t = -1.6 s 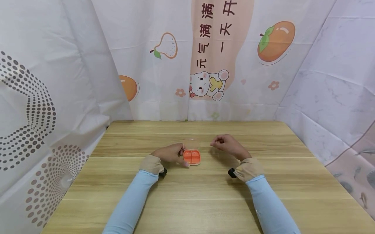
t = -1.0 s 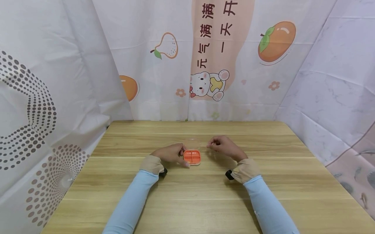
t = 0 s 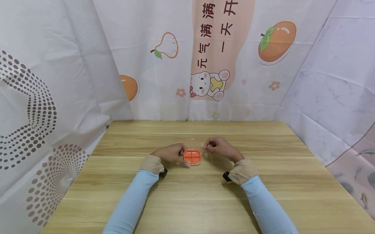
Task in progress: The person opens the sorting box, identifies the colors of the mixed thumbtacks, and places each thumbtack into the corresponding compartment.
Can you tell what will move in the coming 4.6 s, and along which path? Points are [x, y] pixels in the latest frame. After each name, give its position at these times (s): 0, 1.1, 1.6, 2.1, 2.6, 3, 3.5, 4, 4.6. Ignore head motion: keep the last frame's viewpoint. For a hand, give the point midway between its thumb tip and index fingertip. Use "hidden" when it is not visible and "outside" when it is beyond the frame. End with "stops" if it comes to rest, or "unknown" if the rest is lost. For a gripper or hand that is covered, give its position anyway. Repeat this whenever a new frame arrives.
small metallic thumbtack: [203, 149] [197, 155] [196, 158] stops
right hand: [208, 149] [202, 154] [200, 158] [200, 160] unknown

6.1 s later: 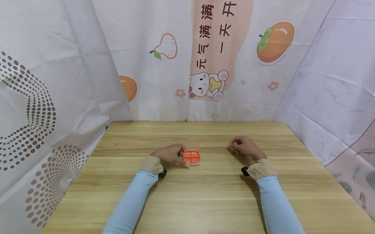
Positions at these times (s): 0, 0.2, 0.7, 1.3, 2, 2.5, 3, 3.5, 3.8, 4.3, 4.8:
green thumbtack: hidden hidden hidden [236, 147] [235, 140] [239, 134] [233, 137] [230, 140] [228, 140] [223, 141] [217, 143]
right hand: [234, 146] [236, 146] [239, 146] [241, 147] [241, 142] [246, 135] [240, 138] [235, 142] [233, 141] [229, 142] [222, 144]

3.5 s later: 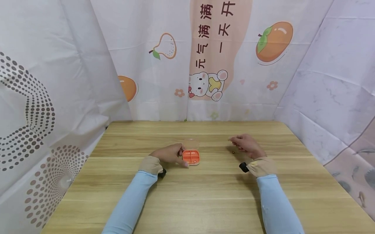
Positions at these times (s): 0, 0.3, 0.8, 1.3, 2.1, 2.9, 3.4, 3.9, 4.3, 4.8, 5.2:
green thumbtack: [229, 140] [227, 140] [222, 141] [216, 143] [209, 144] [204, 146] [199, 148] [197, 149] [195, 149] [191, 151] [190, 152]
right hand: [235, 142] [233, 141] [228, 142] [222, 143] [215, 145] [208, 146] [204, 148] [201, 149] [199, 150] [196, 152] [193, 153]

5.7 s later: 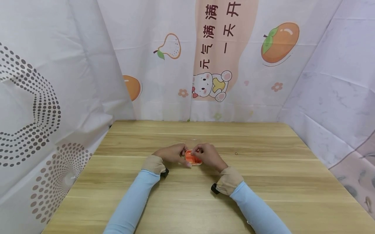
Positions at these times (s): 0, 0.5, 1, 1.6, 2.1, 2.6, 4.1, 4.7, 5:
right hand: [195, 154] [195, 155] [199, 154] [207, 152] [215, 150] [221, 150] [237, 150] [240, 152] [241, 152]

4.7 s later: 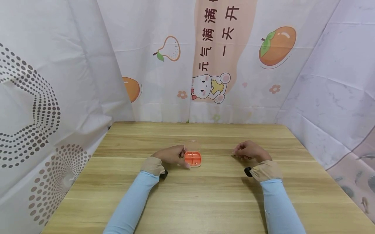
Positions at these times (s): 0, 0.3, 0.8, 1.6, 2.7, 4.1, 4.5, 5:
dark thumbtack: [234, 155] [233, 155] [234, 155] [235, 140] [230, 146] [217, 148] [213, 148] [209, 150]
right hand: [239, 153] [239, 154] [239, 155] [240, 142] [236, 147] [222, 148] [218, 149] [215, 150]

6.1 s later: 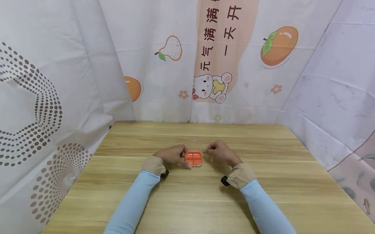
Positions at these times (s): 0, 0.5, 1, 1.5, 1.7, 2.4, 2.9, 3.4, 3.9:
right hand: [209, 153] [206, 154] [203, 155] [203, 156] [202, 156] [204, 146] [204, 145] [205, 148] [205, 152]

